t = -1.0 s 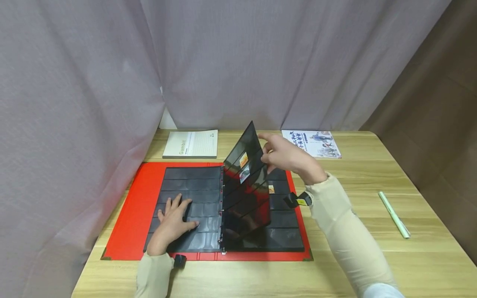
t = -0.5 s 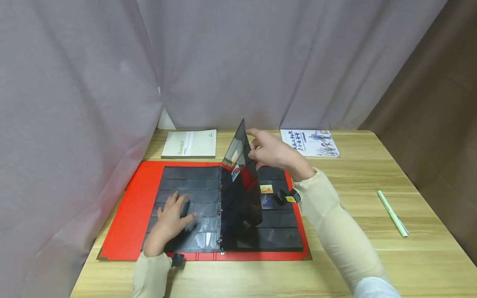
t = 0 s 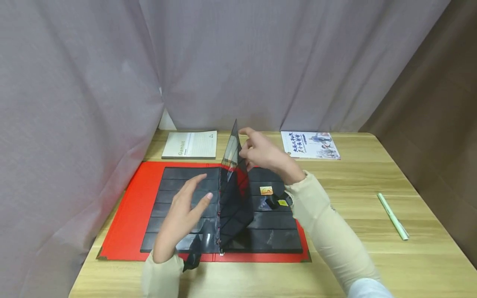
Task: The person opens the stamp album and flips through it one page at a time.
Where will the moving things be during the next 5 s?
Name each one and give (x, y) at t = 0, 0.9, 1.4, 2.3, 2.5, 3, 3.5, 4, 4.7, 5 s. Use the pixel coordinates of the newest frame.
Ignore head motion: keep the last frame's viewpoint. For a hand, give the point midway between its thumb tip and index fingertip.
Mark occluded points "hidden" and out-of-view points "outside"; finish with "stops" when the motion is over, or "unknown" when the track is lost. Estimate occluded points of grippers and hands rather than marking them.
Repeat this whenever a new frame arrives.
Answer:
black album page with orange and grey stamps: (234, 189) (223, 187) (218, 191) (207, 191) (203, 192) (194, 192) (190, 196) (189, 200) (187, 205) (188, 205)
left hand: (217, 185) (241, 183) (225, 180) (203, 189) (200, 191) (183, 194) (172, 198) (162, 203) (161, 209) (163, 211)
right hand: (248, 143) (227, 144) (235, 147) (258, 157) (263, 160) (274, 167) (279, 175) (282, 179) stops

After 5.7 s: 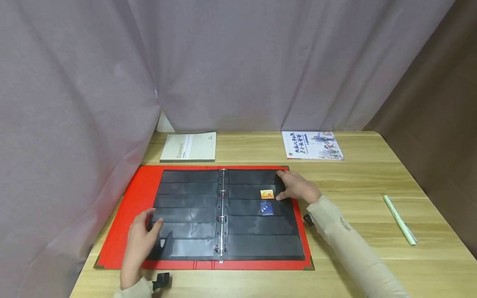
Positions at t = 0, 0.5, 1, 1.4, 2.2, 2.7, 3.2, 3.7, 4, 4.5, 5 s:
black album page with orange and dark blue stamps: (262, 213) (262, 213) (262, 213) (261, 213) (262, 212) (266, 209) (267, 210) (267, 209) (267, 208) (266, 204) (265, 201)
left hand: (167, 214) (186, 213) (193, 220) (196, 223) (197, 223) (202, 224) stops
right hand: (283, 184) (285, 183) (285, 184) (282, 185) (291, 178) (297, 171) (301, 183) (305, 185) (306, 183) (302, 176) (299, 170)

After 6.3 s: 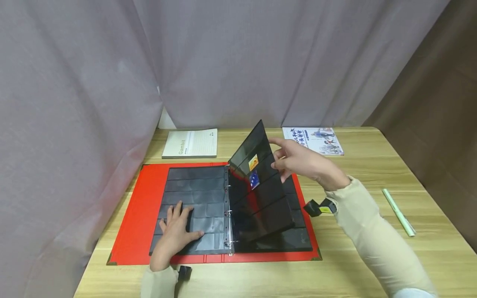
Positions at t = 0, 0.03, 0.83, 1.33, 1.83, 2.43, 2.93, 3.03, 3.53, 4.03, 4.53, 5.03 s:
black album page with orange and dark blue stamps: (258, 190) (259, 191) (253, 189) (245, 190) (235, 192) (229, 192) (222, 192) (220, 192) (218, 193) (214, 194) (207, 196) (199, 201)
right hand: (278, 152) (278, 152) (268, 153) (257, 160) (250, 166) (257, 170) (278, 166) (281, 165) (288, 167) (286, 175) stops

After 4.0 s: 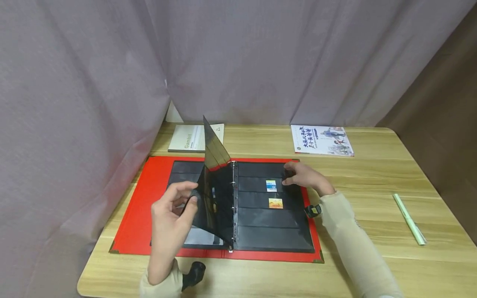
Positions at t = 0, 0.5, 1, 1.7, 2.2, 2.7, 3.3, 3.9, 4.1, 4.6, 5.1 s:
black album page with orange and dark blue stamps: (212, 190) (206, 192) (198, 196) (193, 201) (193, 204) stops
left hand: (205, 194) (191, 195) (174, 198) (163, 206) (161, 212) (160, 216) (166, 220) (176, 218) (187, 214) (194, 217) (194, 219)
right hand: (290, 174) (292, 176) (292, 177) (293, 178) (293, 179) (293, 180) (293, 183) (293, 183) (293, 183) (294, 181) (297, 178)

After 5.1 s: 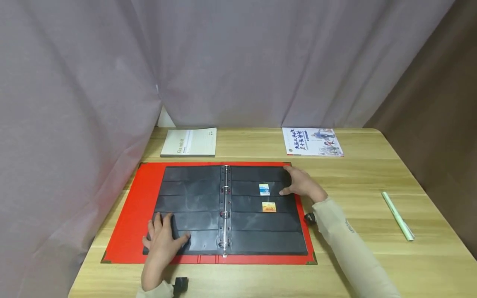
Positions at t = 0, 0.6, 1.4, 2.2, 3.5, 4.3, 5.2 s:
black album page with light blue and orange stamps: (265, 209) (265, 209) hidden (265, 209) (266, 207) (265, 201) (262, 194)

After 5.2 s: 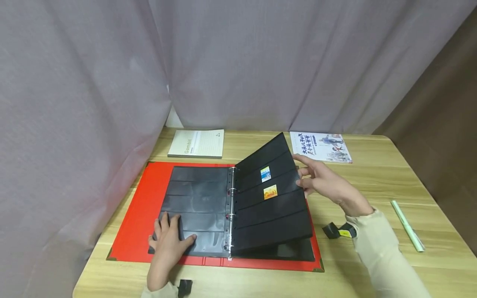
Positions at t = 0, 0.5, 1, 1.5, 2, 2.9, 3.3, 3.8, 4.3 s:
black album page with light blue and orange stamps: (269, 197) (265, 193) (260, 192) (252, 190) (241, 191) (230, 192) (226, 191) (219, 193) (210, 194)
left hand: (195, 225) (195, 225) (195, 226) (195, 225) (195, 224) (225, 197) (234, 197) (227, 200) (213, 200)
right hand: (302, 168) (290, 161) (278, 156) (264, 152) (252, 152) (233, 152) (231, 152) (246, 158) (273, 164)

